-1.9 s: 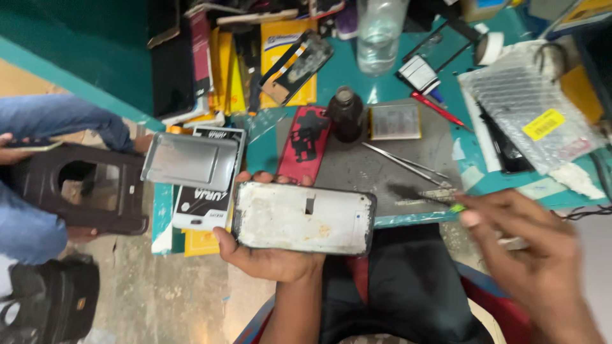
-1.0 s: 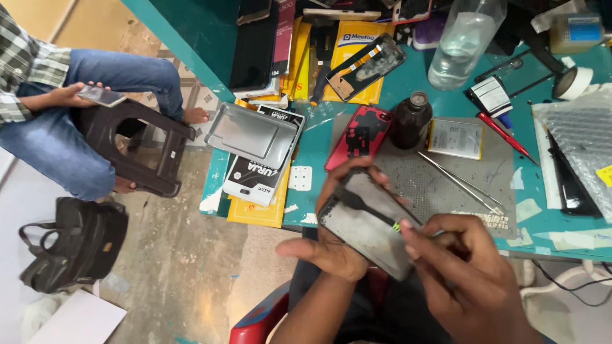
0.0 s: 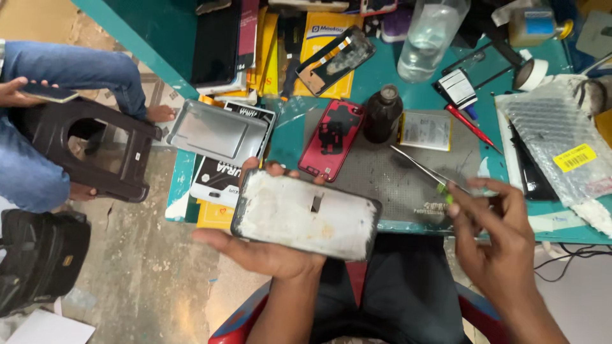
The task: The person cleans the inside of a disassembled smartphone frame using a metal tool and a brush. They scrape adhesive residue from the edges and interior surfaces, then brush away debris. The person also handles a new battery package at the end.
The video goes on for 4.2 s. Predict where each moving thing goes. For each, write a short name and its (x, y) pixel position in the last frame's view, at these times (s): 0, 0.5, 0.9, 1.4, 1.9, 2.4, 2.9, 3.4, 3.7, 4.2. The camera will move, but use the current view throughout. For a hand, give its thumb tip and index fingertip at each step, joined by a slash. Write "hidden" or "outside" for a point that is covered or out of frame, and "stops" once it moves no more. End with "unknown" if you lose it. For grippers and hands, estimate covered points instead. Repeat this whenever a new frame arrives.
smartphone frame with silver interior: (306, 215) (307, 224) (310, 226) (311, 237) (324, 261) (317, 229) (312, 221) (288, 224) (292, 227) (319, 226)
green and black brush: (446, 194) (449, 128) (460, 130) stops
left hand: (193, 235)/(252, 165) (182, 266)/(240, 177) (185, 284)/(238, 190) (195, 311)/(240, 205) (288, 281)/(274, 254) (199, 279)/(248, 184) (195, 265)/(244, 182) (175, 289)/(217, 196) (172, 300)/(217, 202) (198, 245)/(263, 166)
right hand: (453, 213)/(452, 191) (469, 149)/(465, 138) (412, 246)/(403, 228) (393, 258)/(386, 247) (383, 240)/(386, 235) (392, 251)/(386, 257) (395, 251)/(384, 257) (394, 243)/(396, 259) (380, 248)/(375, 241) (391, 260)/(404, 227)

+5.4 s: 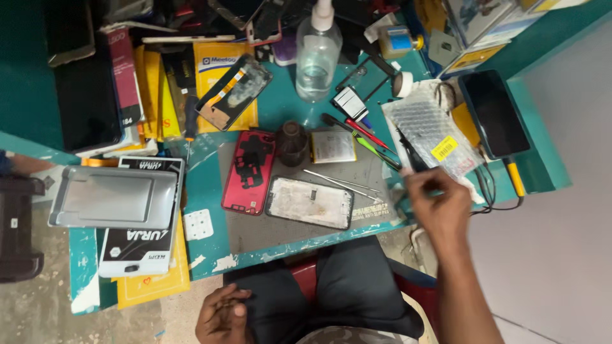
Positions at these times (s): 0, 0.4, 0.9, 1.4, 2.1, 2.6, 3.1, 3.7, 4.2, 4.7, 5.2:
old black display with orange flex cable: (233, 92) (233, 92) (233, 92) (221, 97) (259, 104) stops
yellow Meetoo display box: (225, 84) (225, 84) (225, 84) (225, 84) (188, 103) (179, 96) (205, 176) (216, 233) (81, 212) (208, 103) (188, 101)
silver-backed replacement display with flex cable: hidden hidden hidden hidden hidden hidden hidden (304, 222) (321, 199) (340, 202) (314, 228)
small blue backing film: hidden hidden hidden hidden hidden hidden hidden hidden (277, 196) (297, 192) (269, 211)
left hand: (242, 301)/(230, 288) (288, 305)/(269, 291) (298, 178)/(237, 124) (239, 122)/(205, 93) (220, 103)/(172, 80) (209, 93)/(142, 72) (223, 200)/(174, 122) (222, 263)/(267, 190) (108, 269)/(87, 155) (225, 137)/(204, 80) (245, 208)/(261, 204)
right hand: (405, 174)/(414, 178) (382, 213)/(384, 218) (408, 260)/(352, 184) (370, 209)/(370, 181) (378, 206)/(372, 188) (381, 203)/(374, 189) (409, 208)/(397, 195) (326, 202)/(295, 204) (358, 206)/(347, 188) (374, 213)/(364, 188) (350, 245)/(356, 213)

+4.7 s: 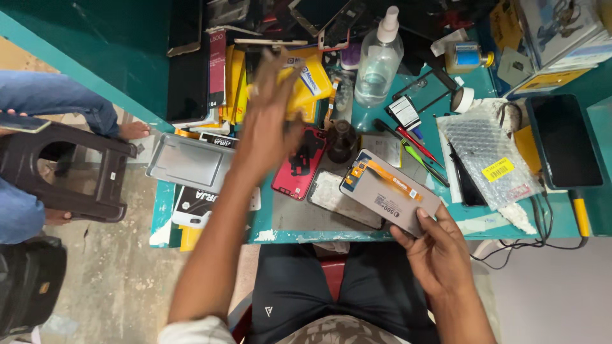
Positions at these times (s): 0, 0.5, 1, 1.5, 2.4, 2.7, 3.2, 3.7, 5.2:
yellow Meetoo display box: (295, 84) (280, 80) stops
silver-backed replacement display with flex cable: (391, 194) (362, 210) (363, 216) (338, 233) (338, 261) (339, 264) (339, 265) (334, 266) (332, 268)
small blue backing film: (353, 177) (325, 186) (334, 183) (316, 195) (317, 220) (329, 219) (337, 225) (324, 223) (310, 225)
left hand: (303, 115)/(300, 63) (306, 178)/(320, 179) (312, 186)/(322, 180) (290, 184)/(317, 165) (283, 195)/(348, 174) (323, 205)/(340, 200) (329, 211)/(341, 207) (312, 200)/(342, 186) (285, 200)/(336, 180)
right hand: (422, 210)/(418, 187) (393, 233)/(404, 207) (386, 244)/(401, 222) (354, 261)/(365, 231) (325, 232)/(324, 217) (341, 217)/(340, 203) (351, 216)/(352, 203) (329, 241)/(329, 229) (320, 236)/(316, 221)

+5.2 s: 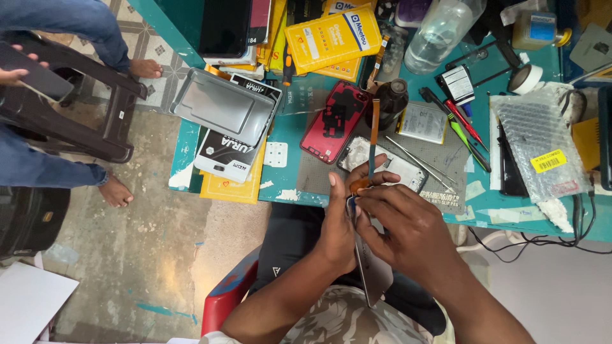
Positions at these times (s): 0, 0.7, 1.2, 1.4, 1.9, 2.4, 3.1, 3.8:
silver-backed replacement display with flex cable: (371, 252) (370, 251) (369, 245) (369, 245) (372, 245) (367, 238) (381, 252) (381, 261)
small blue backing film: (352, 204) (353, 202) (371, 195) (376, 196) (391, 190) (463, 206) hidden hidden
left hand: (329, 173)/(384, 161) (331, 173)/(382, 161) (331, 169)/(375, 159) (354, 180)/(378, 158) (365, 191)/(370, 158) (349, 176)/(360, 175) (370, 190)/(383, 192) (370, 196)/(392, 195)
right hand: (361, 217)/(361, 201) (359, 213)/(359, 201) (388, 202)/(392, 193) (393, 203)/(395, 192) (405, 193)/(408, 191) (477, 214)/(479, 220) (409, 217)/(416, 208) (401, 212)/(412, 179)

